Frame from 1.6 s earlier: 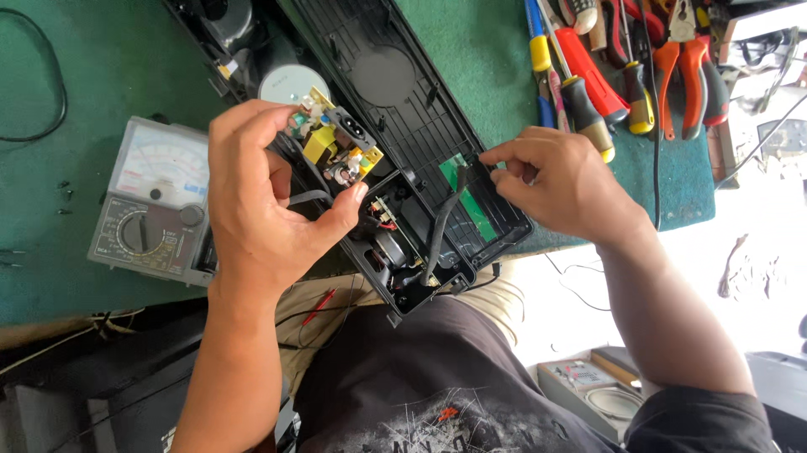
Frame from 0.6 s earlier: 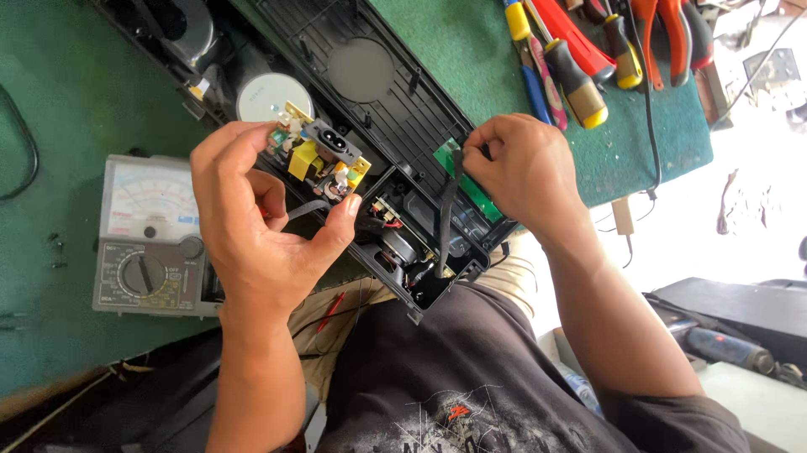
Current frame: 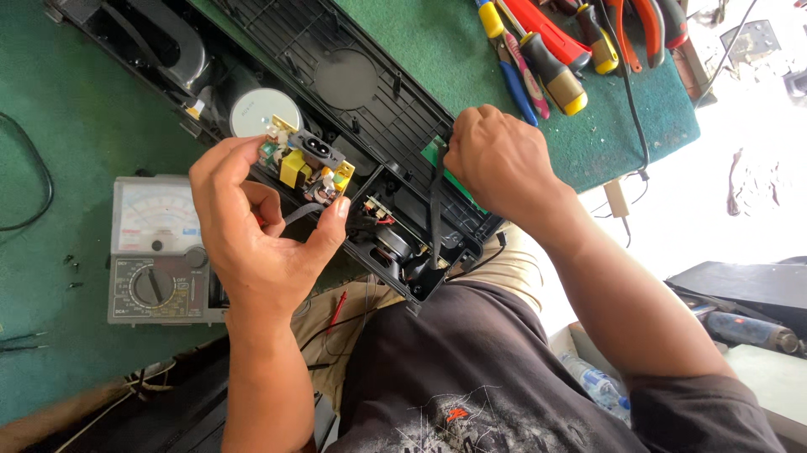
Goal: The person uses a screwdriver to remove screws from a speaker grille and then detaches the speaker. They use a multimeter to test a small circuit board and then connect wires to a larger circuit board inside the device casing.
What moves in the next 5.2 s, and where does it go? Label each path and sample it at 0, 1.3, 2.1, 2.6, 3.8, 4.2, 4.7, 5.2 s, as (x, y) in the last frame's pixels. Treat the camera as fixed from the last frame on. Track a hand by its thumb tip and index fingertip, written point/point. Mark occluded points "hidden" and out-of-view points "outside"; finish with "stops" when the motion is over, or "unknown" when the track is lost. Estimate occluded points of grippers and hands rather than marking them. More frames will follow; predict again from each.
small yellow power supply circuit board: (306, 162) (287, 185) (274, 187) (294, 191) (268, 154) (273, 150) (277, 140) (318, 142)
black foam-wrapped cable with red wire connector: (303, 211) hidden hidden (282, 232) hidden hidden hidden hidden
left hand: (337, 196)/(267, 146) (328, 204)/(242, 165) (319, 210)/(240, 172) (333, 220)/(245, 176) (297, 186)/(236, 149) (299, 188)/(231, 138) (297, 178)/(245, 124) (336, 184)/(286, 110)
right hand: (451, 143)/(468, 143) (556, 25)/(556, 23) (450, 145)/(474, 154) (479, 157)/(480, 153) (443, 84)/(441, 70) (360, 107)/(352, 91) (379, 87)/(372, 41) (357, 167)/(307, 78)

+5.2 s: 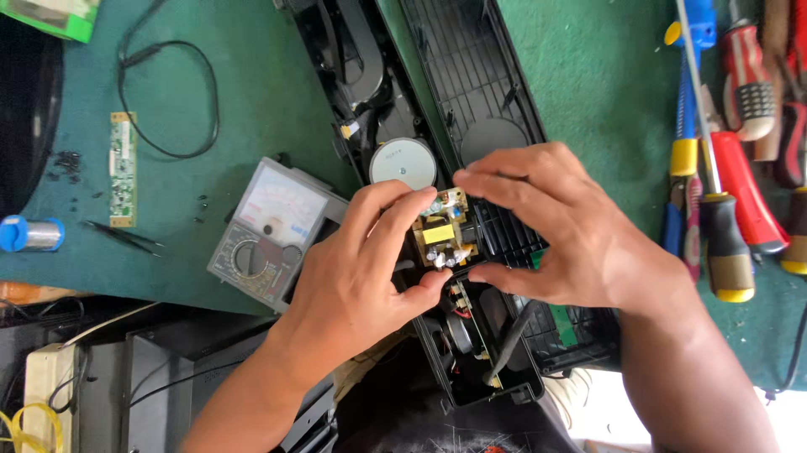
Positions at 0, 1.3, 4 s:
small yellow power supply circuit board: (444, 229) (651, 86) hidden
black foam-wrapped cable with red wire connector: hidden (413, 270) (384, 299)
left hand: (440, 267)/(430, 196) (375, 235)/(375, 252) (394, 244)/(398, 264)
right hand: (468, 273)/(465, 178) (704, 79)/(604, 105) unknown

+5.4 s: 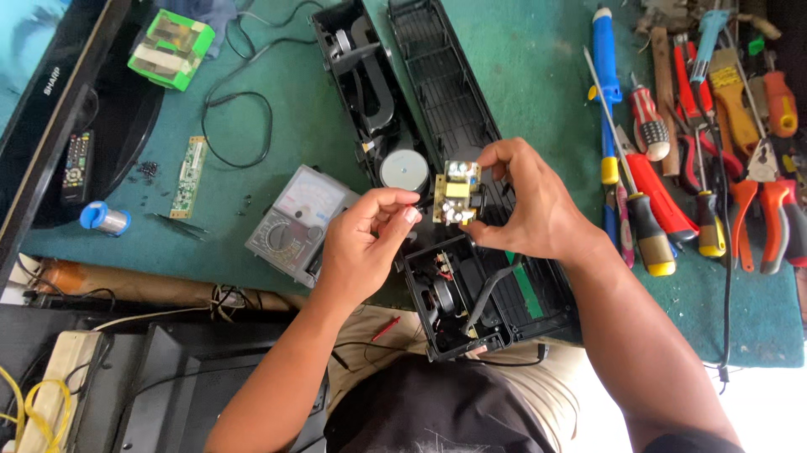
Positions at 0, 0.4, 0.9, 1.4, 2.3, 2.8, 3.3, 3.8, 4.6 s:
small yellow power supply circuit board: (450, 223) (450, 224) (442, 244) (434, 209) (465, 201) (477, 203) (512, 197) (473, 194) (457, 201)
black foam-wrapped cable with red wire connector: hidden hidden hidden hidden hidden hidden (396, 216) (416, 221) hidden
left hand: (412, 212)/(414, 197) (404, 194)/(412, 181) (424, 221)/(428, 213) (407, 203)/(401, 201) (434, 210)/(435, 208) (440, 217)/(445, 214) (379, 208)/(378, 188) (413, 221)/(417, 212) (408, 215)/(413, 208)
right hand: (470, 225)/(481, 157) (473, 249)/(462, 184) (474, 267)/(452, 201) (459, 276)/(494, 184) (437, 233)/(480, 180) (446, 229)/(500, 172) (478, 238)/(544, 162) (454, 235)/(494, 158) (438, 239)/(467, 171)

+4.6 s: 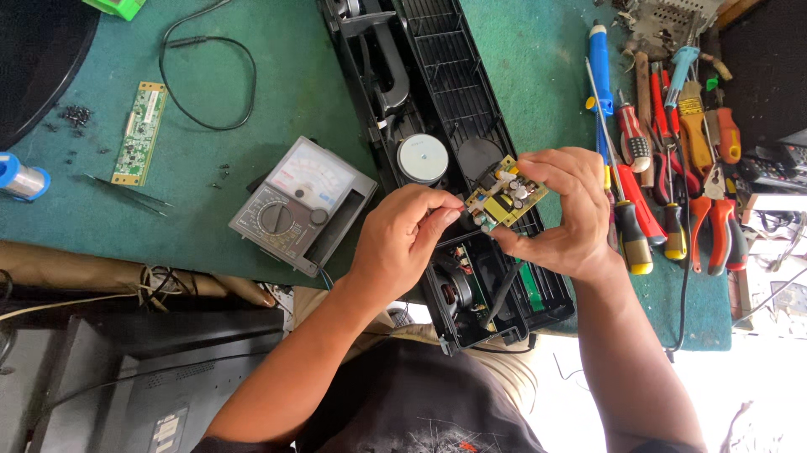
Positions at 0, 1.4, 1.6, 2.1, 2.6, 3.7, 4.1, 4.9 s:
small yellow power supply circuit board: (507, 196) (493, 216) (494, 213) (498, 208) (494, 204) (466, 209) (452, 197) (463, 204)
left hand: (455, 206)/(458, 199) (457, 229)/(455, 225) (459, 224)/(459, 215) (460, 226)/(464, 215) (459, 223)/(459, 221) (442, 188)/(438, 184) (436, 193)/(437, 167) (423, 251)/(418, 208)
right hand: (479, 233)/(523, 167) (472, 244)/(504, 193) (472, 240)/(504, 190) (476, 241)/(512, 182) (478, 232)/(510, 178) (474, 212)/(476, 199) (465, 193)/(482, 194) (469, 183)/(478, 191)

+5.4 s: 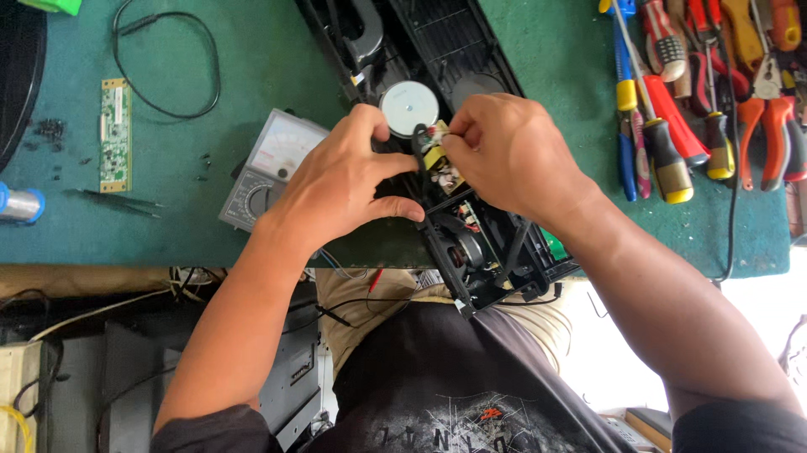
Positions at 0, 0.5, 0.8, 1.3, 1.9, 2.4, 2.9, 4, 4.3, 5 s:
small yellow power supply circuit board: (440, 160) (440, 171) (439, 172) (438, 173) (429, 166) (429, 164) (429, 172) (435, 153) (432, 166) (437, 171)
black foam-wrapped cable with red wire connector: (419, 148) (422, 158) (421, 151) (420, 157) (420, 157) (420, 149) (426, 153) (419, 147) (421, 148) (434, 162)
left hand: (421, 212)/(410, 168) (425, 214)/(407, 168) (424, 211)/(405, 169) (424, 214)/(404, 171) (421, 213)/(398, 171) (411, 166)/(399, 169) (434, 180)/(412, 164) (422, 159)/(409, 164) (418, 158)/(401, 177) (402, 186)/(423, 167)
right hand: (455, 139)/(458, 142) (452, 153)/(460, 149) (450, 160)/(449, 145) (453, 185)/(441, 158) (456, 170)/(439, 147) (454, 177)/(437, 153) (457, 176)/(438, 155) (457, 166)/(444, 145) (449, 181)/(464, 157) (452, 182)/(447, 158)

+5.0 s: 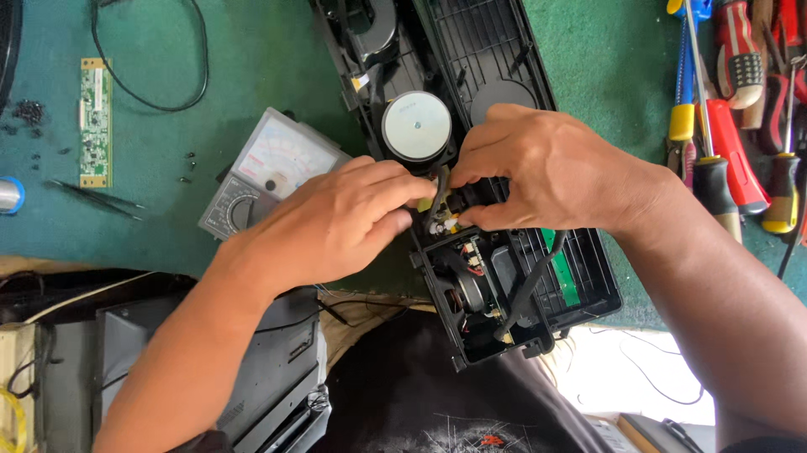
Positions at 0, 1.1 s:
left hand: (401, 220)/(427, 198) (428, 209)/(406, 207)
right hand: (458, 220)/(456, 190) (467, 206)/(450, 182)

